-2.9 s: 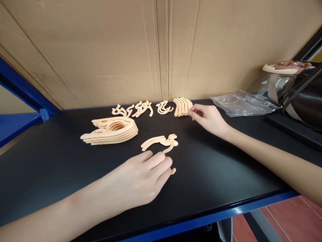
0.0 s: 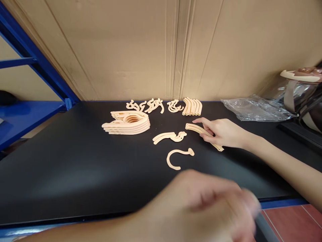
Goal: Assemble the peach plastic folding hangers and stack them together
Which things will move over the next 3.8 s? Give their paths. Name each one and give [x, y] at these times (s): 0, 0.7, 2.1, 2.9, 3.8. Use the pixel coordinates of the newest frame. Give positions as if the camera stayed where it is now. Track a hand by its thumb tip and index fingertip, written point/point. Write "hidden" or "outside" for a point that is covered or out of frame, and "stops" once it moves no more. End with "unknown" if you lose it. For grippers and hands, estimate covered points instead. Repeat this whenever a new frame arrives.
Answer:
long peach hanger arm: [202, 134] [202, 134] [203, 135] [188, 126] [188, 126]
long peach hanger arm: [204, 132] [203, 131] [205, 133] [190, 123] [190, 123]
short S-curved peach hanger end piece: [171, 138] [179, 136] [175, 133] [175, 131] [190, 134]
left hand: [224, 172]/[211, 214] [180, 153]/[184, 142] [180, 149]/[176, 141] [178, 145]/[174, 134] [182, 156]/[186, 132]
right hand: [202, 135]/[194, 124] [199, 135]/[196, 126] [199, 130]/[197, 128] [195, 136]/[186, 129] [195, 135]/[196, 134]

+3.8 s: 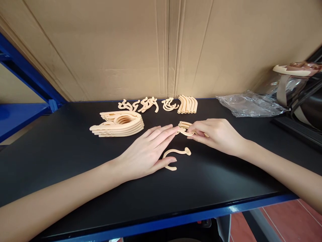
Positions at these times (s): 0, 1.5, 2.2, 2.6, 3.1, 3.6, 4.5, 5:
short S-curved peach hanger end piece: [186, 133] [187, 119] [182, 144] [180, 141] [178, 134] [179, 135] [178, 133] [176, 134]
left hand: [177, 159]/[180, 133] [169, 147]/[170, 139] [169, 143]/[169, 141] [167, 139]/[166, 140] [165, 135]/[163, 138] [165, 136]/[162, 142] [164, 135]/[161, 143] [168, 140]/[166, 140]
right hand: [191, 135]/[192, 134] [194, 121]/[195, 125] [191, 140]/[193, 143] [189, 138]/[193, 140] [190, 132]/[196, 135] [190, 134]/[195, 137] [191, 131]/[192, 132] [192, 134]/[189, 133]

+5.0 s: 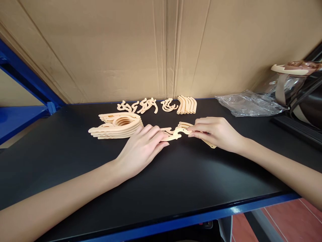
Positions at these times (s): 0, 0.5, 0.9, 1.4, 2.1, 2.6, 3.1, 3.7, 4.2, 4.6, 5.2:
peach plastic hanger hook: [172, 135] [172, 135] [172, 135] [172, 135] [172, 135] [173, 135] [175, 135] [180, 138] [198, 109] [193, 118] [191, 120]
short S-curved peach hanger end piece: [175, 135] [175, 134] [175, 134] [175, 134] [171, 137] [174, 138] [182, 153] [181, 145] [169, 134] [168, 132] [171, 135]
left hand: [167, 141]/[165, 141] [164, 139]/[167, 138] [163, 138]/[166, 137] [162, 139]/[166, 137] [159, 134]/[162, 136] [163, 140]/[169, 138] [167, 148]/[176, 149] [167, 143]/[174, 144] [159, 136]/[163, 136] [157, 135]/[162, 134] [160, 135]/[165, 131]
right hand: [191, 135]/[188, 134] [190, 133]/[187, 132] [191, 133]/[187, 132] [193, 131]/[188, 132] [192, 130]/[187, 129] [191, 131]/[188, 131] [189, 142]/[179, 142] [193, 138]/[193, 140] [198, 126]/[199, 126] [195, 131]/[195, 131] [196, 132]/[196, 133]

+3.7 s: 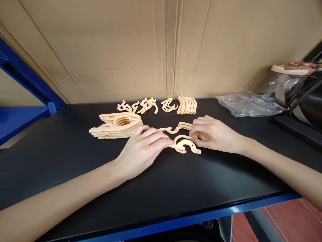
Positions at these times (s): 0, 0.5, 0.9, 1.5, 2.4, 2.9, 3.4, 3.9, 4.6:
peach plastic hanger hook: [180, 138] [197, 110] [193, 118] [191, 121] [190, 124] [191, 121] [195, 121] [191, 122] [188, 130]
long peach hanger arm: [186, 128] [186, 128] [186, 128] [186, 128] [186, 128] [203, 139] [196, 152] [164, 138] [175, 153]
short S-curved peach hanger end piece: [181, 145] [169, 134] [168, 132] [171, 135] [168, 130] stops
left hand: [167, 143]/[174, 144] [159, 136]/[163, 136] [157, 135]/[162, 134] [160, 135]/[165, 131] [160, 131]/[158, 131] [173, 144]/[171, 143] [195, 197]/[198, 169] [174, 155]/[168, 148] [175, 158]/[180, 152]
right hand: [193, 138]/[193, 140] [198, 126]/[199, 126] [195, 131]/[195, 131] [196, 132]/[196, 133] [194, 134]/[196, 136] [197, 132]/[197, 133] [193, 136]/[195, 136] [191, 137]/[193, 135] [188, 143]/[188, 142]

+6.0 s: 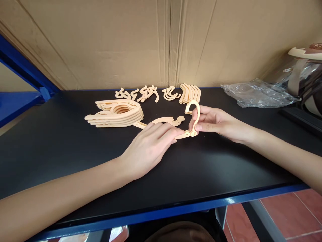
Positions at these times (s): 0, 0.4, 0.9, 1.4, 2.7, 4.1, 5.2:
peach plastic hanger hook: [195, 113] [196, 114] [194, 119] [192, 118] [189, 115] [189, 118] [193, 124]
long peach hanger arm: [169, 134] [169, 136] [167, 135] [166, 136] [151, 135] [148, 135] [152, 136]
long peach hanger arm: [190, 112] [190, 112] [190, 112] hidden [206, 119] [188, 136] [188, 139]
left hand: [173, 137]/[182, 136] [175, 139]/[183, 137] [173, 140]/[187, 141] [167, 139]/[189, 139] [170, 138]/[175, 133] [172, 136]/[176, 137] [176, 142]/[179, 142]
right hand: [194, 129]/[194, 124] [195, 130]/[196, 124] [194, 134]/[194, 128] [192, 133]/[193, 128] [198, 117]/[200, 113] [189, 140]/[185, 136] [192, 140]/[195, 138]

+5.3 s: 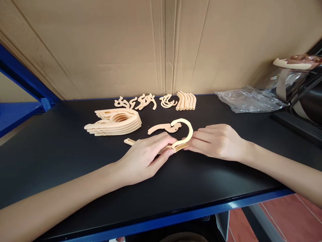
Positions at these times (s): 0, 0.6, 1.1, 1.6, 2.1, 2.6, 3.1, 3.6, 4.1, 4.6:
peach plastic hanger hook: [186, 130] [188, 137] [186, 131] [184, 131] [176, 127] [177, 127] [179, 137] [188, 127] [199, 116] [196, 119]
long peach hanger arm: [149, 145] [145, 148] [147, 145] [142, 148] [142, 148] [169, 156] [173, 147] [182, 137] [196, 124] [195, 125]
long peach hanger arm: [184, 146] [184, 148] [183, 150] [190, 149] [187, 128] [179, 120] [179, 128] [185, 115] [196, 108] [195, 116]
left hand: [172, 149]/[176, 149] [171, 150]/[173, 153] [168, 149]/[179, 143] [172, 151]/[176, 140] [172, 148]/[171, 142] [178, 159]/[178, 147] [170, 148]/[175, 146] [169, 143]/[171, 127] [170, 146]/[171, 127] [165, 140]/[166, 138]
right hand: [188, 147]/[192, 144] [187, 151]/[191, 147] [186, 153]/[182, 148] [186, 155]/[188, 151] [188, 142]/[184, 132] [185, 145]/[187, 141] [193, 138]/[186, 143] [188, 145]/[192, 141] [199, 132]/[203, 129] [198, 132]/[202, 131]

